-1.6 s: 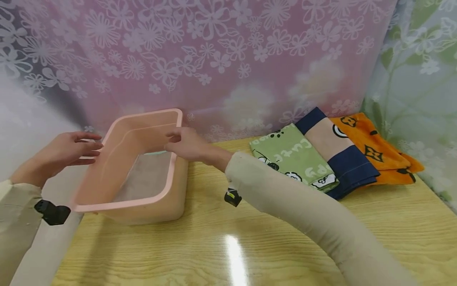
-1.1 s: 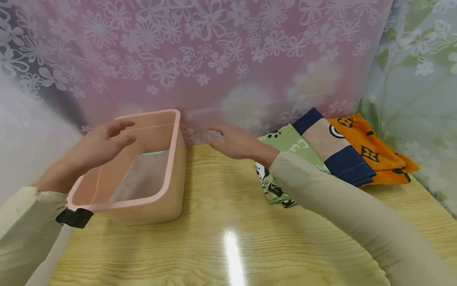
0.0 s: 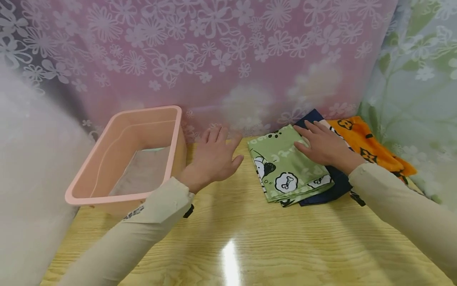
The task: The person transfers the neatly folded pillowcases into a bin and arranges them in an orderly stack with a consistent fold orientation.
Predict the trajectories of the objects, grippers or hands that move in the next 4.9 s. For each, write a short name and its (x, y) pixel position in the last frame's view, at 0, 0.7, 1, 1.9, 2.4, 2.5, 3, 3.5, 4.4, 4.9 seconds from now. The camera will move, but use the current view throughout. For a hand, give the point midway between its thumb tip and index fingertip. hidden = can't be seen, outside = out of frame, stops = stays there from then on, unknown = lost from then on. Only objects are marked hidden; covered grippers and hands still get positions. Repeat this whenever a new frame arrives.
green cartoon-print pillowcase: (287, 164) (287, 164) (287, 164) (287, 164) (287, 158) (286, 158) (284, 159) (285, 157) (280, 144) (265, 139)
left hand: (246, 145) (254, 160) (254, 163) (263, 165) (271, 162) (270, 163) (267, 163) (266, 157) (256, 137) (242, 129)
right hand: (298, 137) (314, 139) (317, 141) (313, 154) (313, 155) (313, 156) (312, 152) (310, 148) (307, 133) (298, 127)

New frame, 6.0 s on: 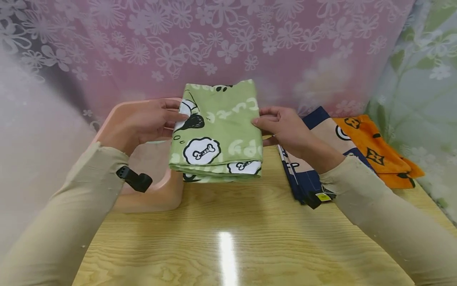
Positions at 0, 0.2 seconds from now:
green cartoon-print pillowcase: (218, 130) (206, 129)
left hand: (196, 113) (184, 110)
right hand: (258, 118) (246, 117)

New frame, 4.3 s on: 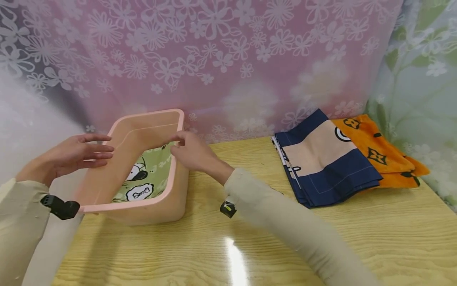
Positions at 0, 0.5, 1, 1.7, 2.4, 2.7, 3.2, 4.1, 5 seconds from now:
left hand: (117, 144) (126, 131) (160, 121) (231, 134) (268, 149) (274, 154) (279, 159) (288, 163) (301, 162)
right hand: (175, 143) (192, 136) (231, 134) (288, 133) (324, 131) (332, 131) (341, 132) (346, 141) (344, 150)

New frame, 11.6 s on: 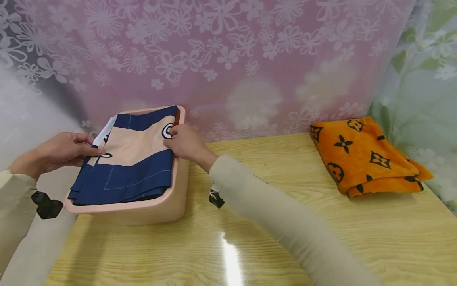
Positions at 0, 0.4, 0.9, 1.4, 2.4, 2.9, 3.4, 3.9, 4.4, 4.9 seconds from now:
navy and beige pillowcase: (130, 155) (130, 155) (131, 156) (131, 156) (142, 170) stops
left hand: (111, 151) (113, 151) (113, 152) (113, 151) (129, 130) (184, 133) (215, 139) (241, 141) (271, 152) (279, 160)
right hand: (171, 140) (172, 143) (172, 143) (173, 145) (188, 142) (236, 134) (280, 132) (325, 132) (355, 137) (376, 137)

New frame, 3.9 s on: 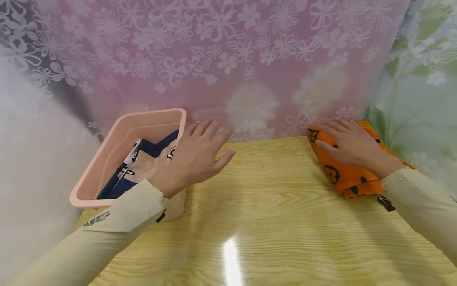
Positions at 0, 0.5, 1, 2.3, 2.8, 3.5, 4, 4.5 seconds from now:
orange patterned pillowcase: (355, 167) (355, 167) (355, 167) (357, 159) (347, 164) (311, 181) (281, 189) (279, 189)
left hand: (237, 141) (266, 152) (275, 161) (269, 168) (258, 169) (247, 170) (236, 166) (247, 178)
right hand: (320, 134) (350, 139) (371, 140) (381, 152) (369, 158) (331, 173) (304, 178) (308, 174)

